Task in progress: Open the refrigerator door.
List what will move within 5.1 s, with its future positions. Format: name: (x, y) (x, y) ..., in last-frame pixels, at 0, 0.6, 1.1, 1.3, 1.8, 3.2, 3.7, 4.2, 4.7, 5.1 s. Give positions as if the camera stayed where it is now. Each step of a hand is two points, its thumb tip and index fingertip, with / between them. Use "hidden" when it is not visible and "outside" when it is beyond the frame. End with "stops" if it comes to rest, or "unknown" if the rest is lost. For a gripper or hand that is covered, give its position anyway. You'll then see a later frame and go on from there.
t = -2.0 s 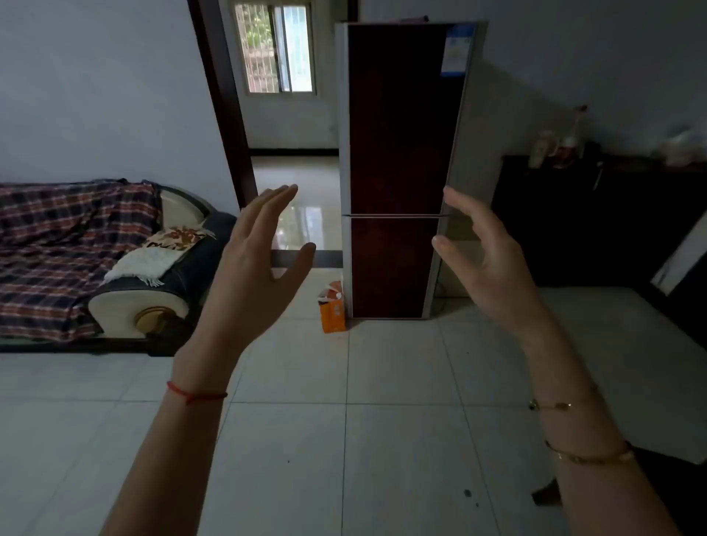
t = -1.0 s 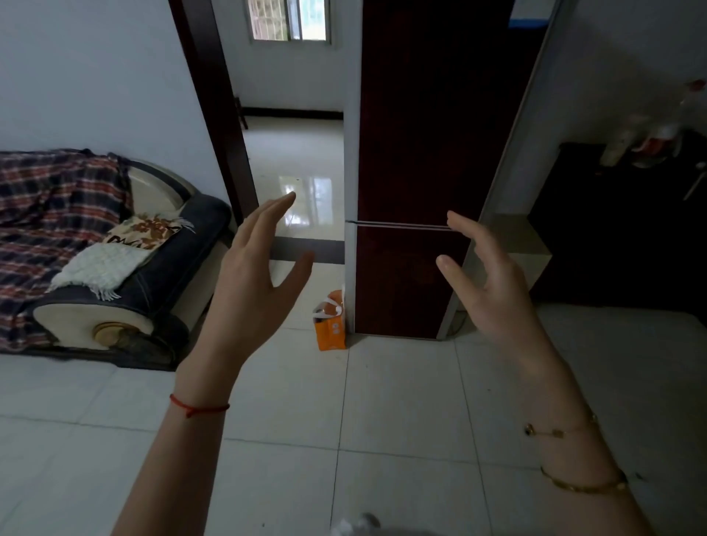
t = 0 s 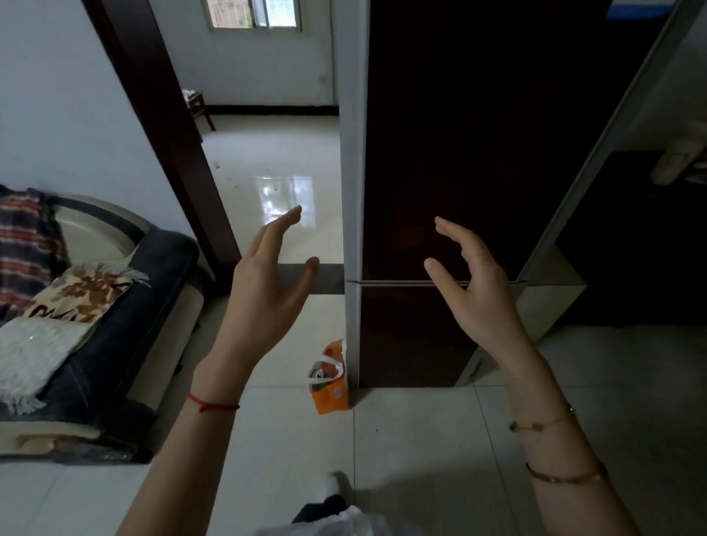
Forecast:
dark red upper refrigerator door: (492, 127) (492, 127) (492, 127) (488, 103) (496, 108) (592, 181) (700, 192) outside outside outside
left hand: (314, 261)/(297, 209) (332, 147)/(318, 114) (348, 143)/(342, 129) (344, 138)/(341, 132) (337, 143)/(339, 143) (517, 309)/(541, 276) (650, 365)/(696, 333) outside outside outside
right hand: (428, 262)/(438, 221) (367, 151)/(381, 116) (358, 142)/(372, 105) (357, 143)/(371, 108) (357, 160)/(373, 123) (563, 265)/(609, 247) outside outside outside outside

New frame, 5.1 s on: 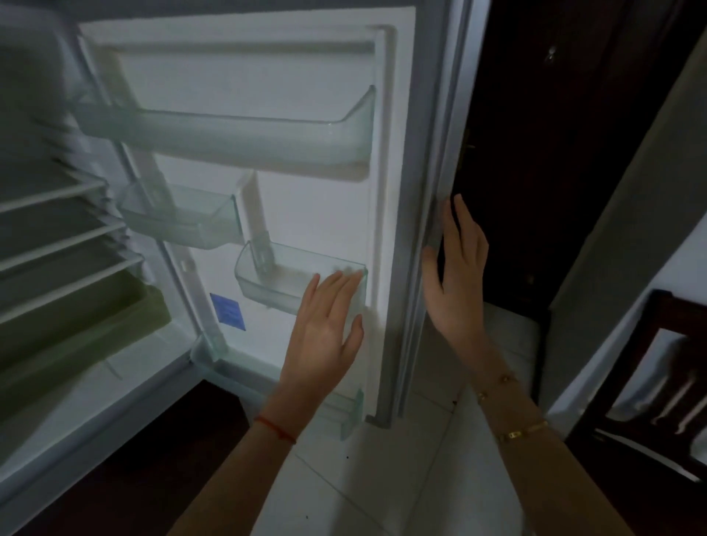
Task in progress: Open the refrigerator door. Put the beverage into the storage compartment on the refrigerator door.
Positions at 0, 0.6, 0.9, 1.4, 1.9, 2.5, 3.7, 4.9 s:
dark red upper refrigerator door: (271, 210) (277, 186) (274, 184) (265, 184) (259, 186) (241, 287) stops
left hand: (356, 314)/(355, 274) (380, 266)/(385, 227) (386, 255)/(386, 214) (387, 232)/(382, 196) (394, 233)/(387, 197) (342, 242)/(316, 202) outside outside
right hand: (432, 246)/(450, 205) (421, 203)/(438, 180) (415, 191)/(427, 169) (400, 174)/(406, 157) (406, 181)/(412, 158) (386, 206)/(378, 186) outside outside

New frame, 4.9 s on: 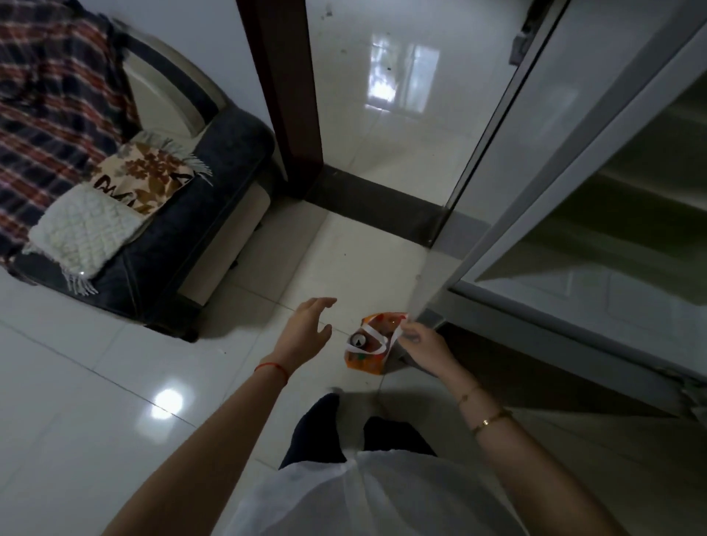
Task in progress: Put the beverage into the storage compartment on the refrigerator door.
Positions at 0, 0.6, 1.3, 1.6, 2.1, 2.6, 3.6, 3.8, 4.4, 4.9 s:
orange bag with white handles: (374, 344) (374, 344) (377, 337) (377, 339) (376, 338) (353, 329) (362, 366) (365, 398) (490, 497) outside
blue Pepsi can: (358, 343) (358, 343) (358, 343) (358, 343) (357, 334) (335, 316) (358, 348) (374, 381) (515, 440) outside
red-capped water bottle with blue and red label: hidden hidden (388, 316) (388, 316) (386, 317) (371, 308) (398, 372) hidden hidden hidden
red-capped water bottle with red label: hidden hidden hidden hidden (369, 314) (356, 300) (371, 387) (381, 448) hidden hidden
green-capped water bottle: hidden (362, 356) (362, 356) (362, 356) (360, 350) (341, 336) (358, 399) (361, 444) hidden hidden
red-capped water bottle with red and white label: hidden hidden hidden hidden (373, 341) (355, 333) (363, 426) (362, 492) hidden hidden
left hand: (328, 324)/(333, 300) (331, 328)/(340, 312) (348, 347)/(357, 337) (348, 350)/(351, 344) (352, 325)/(351, 330) (336, 283)/(336, 300) (400, 290)/(412, 307) (446, 316)/(456, 336) outside outside
right hand: (398, 337)/(400, 329) (393, 338)/(392, 344) (387, 325)/(407, 323) (390, 320)/(400, 323) (381, 333)/(379, 340) (379, 333)/(376, 339) (438, 384)/(447, 395) (405, 381)/(410, 387) (496, 430)/(522, 417) outside

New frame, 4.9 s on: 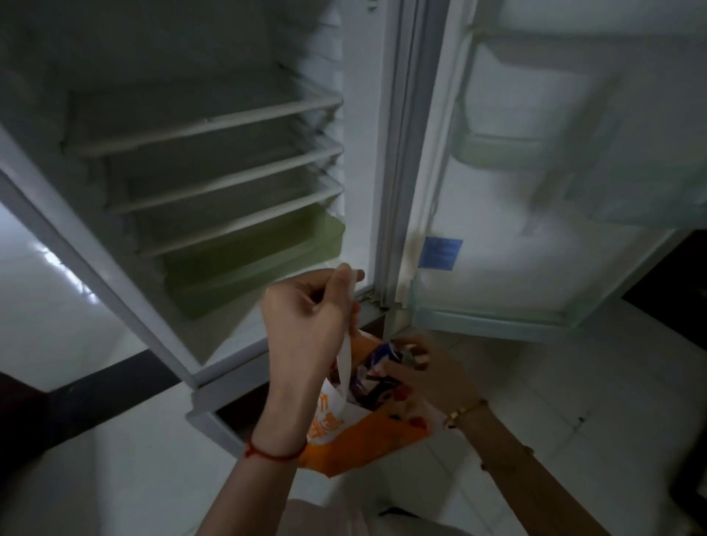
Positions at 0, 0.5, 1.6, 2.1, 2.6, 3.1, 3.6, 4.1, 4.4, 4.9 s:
orange bag with white handles: (365, 420) (464, 348) (439, 322) (429, 315) (411, 333) (397, 346) (408, 347) (411, 338) (407, 325) (409, 324)
blue Pepsi can: (382, 372) (558, 133) (499, 105) stops
red-capped water bottle with blue and red label: hidden (460, 313) (444, 306) (438, 305) (405, 347) (400, 355) (464, 298) (442, 276) (433, 281) (432, 279)
red-capped water bottle with red label: hidden (568, 280) (500, 232) (485, 220) (467, 241) (453, 259) (440, 276) (449, 261) (444, 244) (446, 241)
green-capped water bottle: hidden hidden (455, 332) (444, 326) (433, 339) (419, 354) (422, 347) (425, 341) (423, 324) (426, 320)
red-capped water bottle with red and white label: hidden (506, 354) (472, 339) (461, 334) (450, 343) (439, 364) (435, 366) (443, 351) (439, 328) (444, 324)
left hand: (341, 265)/(361, 310) (414, 212)/(441, 253) (412, 208)/(427, 231) (403, 212)/(428, 223) (393, 234)/(411, 253) (366, 236)/(385, 252) (388, 242)/(404, 255) (391, 247)/(407, 257) (388, 245)/(402, 261) (391, 240)/(407, 254)
right hand: (379, 364)/(390, 344) (588, 120)/(635, 83) (506, 80)/(548, 59) (532, 183)/(529, 187) (406, 356)/(416, 364) (401, 354)/(405, 353) (480, 260)/(501, 255) (448, 248)/(462, 244) (435, 253)/(450, 250) (443, 333)/(448, 344)

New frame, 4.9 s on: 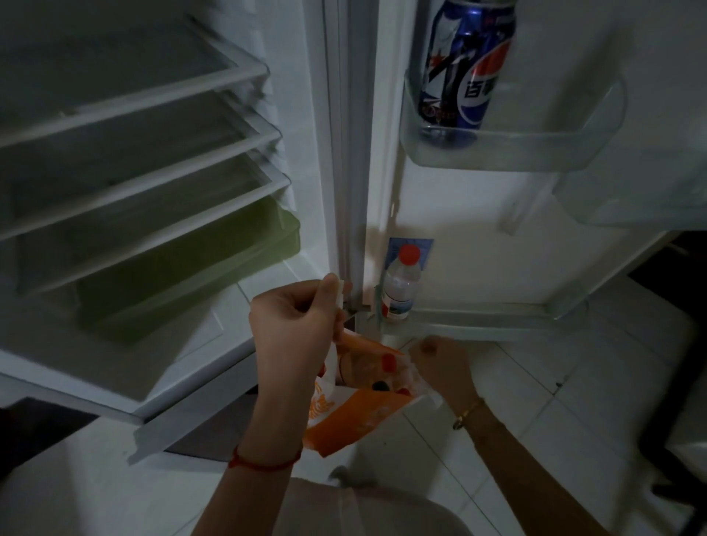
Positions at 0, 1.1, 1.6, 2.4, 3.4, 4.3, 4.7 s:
orange bag with white handles: (356, 395) (325, 425) (359, 406) (433, 393) (521, 437) (535, 448) (524, 442)
red-capped water bottle with red label: (371, 366) (381, 365) (478, 303) (438, 291) (447, 292) stops
green-capped water bottle: (379, 386) (351, 428) (396, 413) (459, 391) (453, 393) (560, 299) (504, 291)
red-capped water bottle with red and white label: (401, 392) hidden (392, 407) (462, 385) hidden (547, 427) (535, 418)
left hand: (330, 276)/(352, 295) (311, 277)/(328, 296) (355, 261)/(373, 284) (386, 277)/(408, 287) (446, 307)/(472, 313) (459, 322)/(490, 335) (449, 325)/(481, 334)
right hand: (414, 348)/(420, 364) (383, 360)/(396, 368) (507, 290)/(527, 280) (444, 265)/(453, 254) (453, 405)/(449, 407) (558, 265)/(563, 258) (495, 261)/(504, 257)

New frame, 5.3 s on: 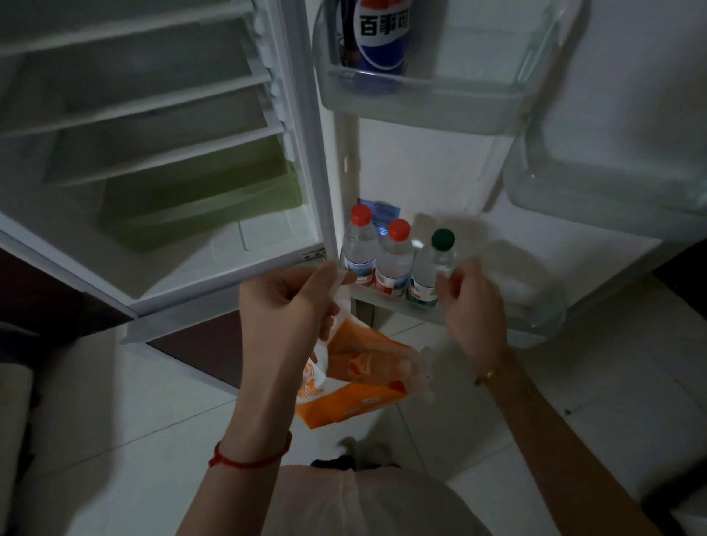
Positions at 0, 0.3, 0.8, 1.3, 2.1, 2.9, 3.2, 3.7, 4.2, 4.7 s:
orange bag with white handles: (353, 376) (354, 377) (345, 388) (311, 385) (339, 379) (334, 361) (346, 349) (350, 366) (333, 372) (334, 342)
red-capped water bottle with red and white label: (378, 371) (379, 377) (380, 384) (368, 376) (479, 311) (469, 279) stops
left hand: (332, 264)/(355, 284) (341, 271)/(353, 298) (346, 276)/(361, 298) (280, 255)/(301, 274) (345, 238)/(366, 258) (318, 237)/(342, 252) (335, 233)/(362, 247) (347, 237)/(371, 252) (321, 242)/(342, 259) (267, 231)/(292, 240)
right hand: (435, 276)/(450, 280) (405, 371)/(407, 371) (387, 381)/(395, 379) (370, 382)/(368, 378) (507, 284)/(527, 284) (477, 239)/(495, 245) (473, 254)/(493, 266) (404, 361)/(404, 375) (383, 372)/(398, 373) (401, 333)/(408, 334)

